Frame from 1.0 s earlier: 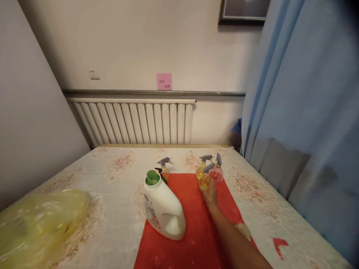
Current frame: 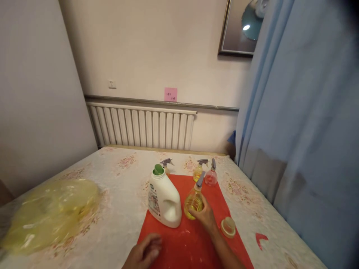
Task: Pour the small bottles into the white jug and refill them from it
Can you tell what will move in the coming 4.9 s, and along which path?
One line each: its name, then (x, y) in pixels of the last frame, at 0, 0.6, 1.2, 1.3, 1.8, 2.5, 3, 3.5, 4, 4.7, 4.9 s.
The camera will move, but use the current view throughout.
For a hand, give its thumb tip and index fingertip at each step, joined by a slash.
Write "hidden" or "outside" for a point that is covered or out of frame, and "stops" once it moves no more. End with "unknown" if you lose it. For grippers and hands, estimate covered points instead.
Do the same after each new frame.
small yellow spray bottle: (194, 205) (177, 251) (173, 258) (174, 259) (174, 256) (176, 253) (175, 252) (190, 217) (177, 175) (172, 172) (172, 172)
grey spray head with pink collar: (200, 181) (179, 209) (173, 214) (171, 216) (159, 201) (144, 199) (125, 195) (133, 205) (142, 216) stops
left hand: (161, 250)/(163, 238) (177, 225)/(187, 219) (180, 234)/(187, 223) (178, 236)/(185, 226) (168, 215)/(172, 212) (156, 210)/(158, 198) (136, 204)/(143, 191) (137, 208)/(143, 202) (144, 225)/(152, 219) (145, 219)/(152, 216) (145, 219)/(151, 216)
right hand: (191, 208)/(197, 193) outside/(174, 232) outside/(169, 230) outside/(169, 233) outside/(170, 230) outside/(174, 224) outside/(173, 225) (189, 230)/(188, 199) (179, 183)/(177, 166) (178, 178)/(170, 164) (179, 177)/(172, 164)

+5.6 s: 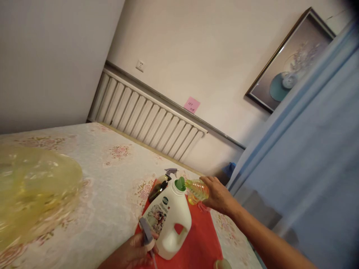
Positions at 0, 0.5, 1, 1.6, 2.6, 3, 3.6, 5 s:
small yellow spray bottle: (198, 190) (198, 189) (199, 189) (198, 188) (197, 187) (198, 187) (198, 186) (197, 182)
right hand: (207, 200)/(199, 180) (207, 199)/(199, 179) (206, 198)/(200, 179) (205, 196)/(198, 178) (205, 195)/(197, 176) (206, 194)/(197, 176) (207, 193)/(198, 175) (211, 186)/(198, 172)

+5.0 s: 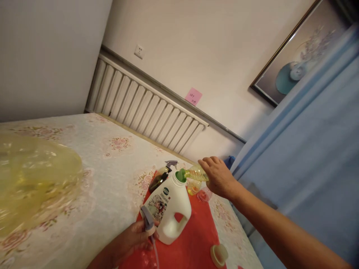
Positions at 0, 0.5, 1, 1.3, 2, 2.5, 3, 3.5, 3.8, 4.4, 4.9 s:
small yellow spray bottle: (197, 173) (196, 173) (195, 174) (201, 182) (199, 245) (205, 257) (205, 263) outside (210, 268) (209, 265) (212, 268)
grey spray head with pink collar: (148, 219) (148, 219) (149, 219) (144, 225) (169, 195) (196, 212) (206, 230) (214, 231) (212, 225) (216, 223) (220, 224)
left hand: (152, 229)/(158, 225) (153, 228)/(158, 225) (153, 227)/(159, 225) (150, 234)/(154, 235) (184, 204)/(182, 192) (210, 226)/(204, 214) (220, 247)/(215, 234) (228, 252)/(222, 236) (226, 247)/(218, 228) (226, 242)/(221, 232) (231, 244)/(223, 231)
right hand: (212, 178)/(199, 164) (210, 178)/(197, 164) (208, 179)/(195, 164) (207, 191)/(201, 172) (200, 261)/(199, 227) outside/(203, 235) outside/(204, 239) outside/(203, 241) outside/(207, 242) outside/(208, 238) outside/(209, 243)

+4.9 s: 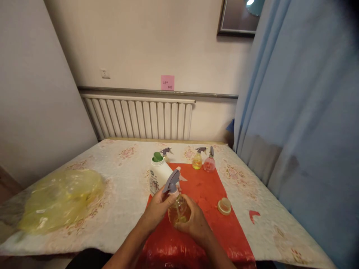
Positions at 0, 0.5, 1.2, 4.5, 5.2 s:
small yellow spray bottle: (179, 212) (181, 211) (184, 207) (172, 161) (172, 161)
grey spray head with pink collar: (173, 182) (177, 183) (179, 186) (175, 152) (175, 152)
small yellow spray bottle: (197, 161) (197, 161) (197, 161) (192, 177) (172, 234)
grey spray head with green collar: (201, 150) (201, 150) (201, 150) (199, 155) (173, 196)
left hand: (177, 192)/(180, 187) (178, 195)/(177, 182) (183, 195)/(182, 182) (161, 199)/(164, 194) (173, 216)/(180, 202)
right hand: (177, 224)/(177, 198) (179, 223)/(178, 198) (184, 216)/(184, 188) (188, 180)/(194, 167) (170, 256)/(168, 219)

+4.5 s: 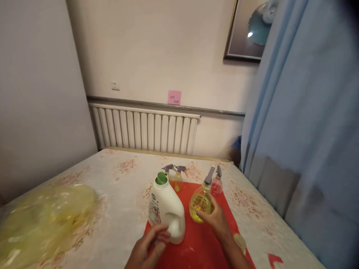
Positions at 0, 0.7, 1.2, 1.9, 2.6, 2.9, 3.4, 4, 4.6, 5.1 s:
small yellow spray bottle: (201, 205) outside outside outside (180, 202) (171, 187) (166, 183) (166, 182) stops
grey spray head with green collar: (209, 177) outside outside (102, 231) (115, 232) (120, 230) (119, 229) stops
left hand: (166, 239)/(169, 230) outside/(197, 258) (163, 243)/(168, 223) (135, 211)/(141, 197) (140, 239)/(148, 228) stops
right hand: (198, 210)/(203, 192) outside outside/(174, 257) outside/(179, 248) (192, 210)/(190, 187) (185, 196)/(183, 175) (185, 189)/(177, 172) (186, 187)/(177, 171) (186, 185)/(177, 169) (186, 182)/(177, 167)

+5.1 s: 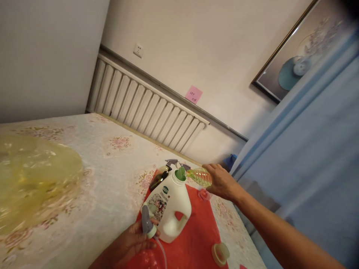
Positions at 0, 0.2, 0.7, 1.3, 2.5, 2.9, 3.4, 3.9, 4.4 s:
small yellow spray bottle: (201, 177) (201, 177) (201, 176) (201, 174) (198, 172) (196, 172) (198, 181) (200, 251) outside
grey spray head with green collar: (147, 222) (147, 222) (147, 221) (147, 221) (147, 221) (147, 221) (143, 223) (166, 196) (187, 205)
left hand: (149, 233)/(156, 222) (149, 233)/(156, 222) (148, 233)/(156, 222) (149, 233)/(156, 223) (149, 232)/(156, 222) (149, 232)/(156, 223) (146, 235)/(152, 225) (177, 208)/(174, 193) (199, 219)/(193, 202)
right hand: (211, 186)/(201, 167) (212, 185)/(202, 166) (214, 183)/(202, 165) (215, 181)/(202, 164) (212, 175)/(198, 162) (210, 176)/(196, 163) (208, 188)/(199, 169) outside/(200, 232) outside/(204, 246)

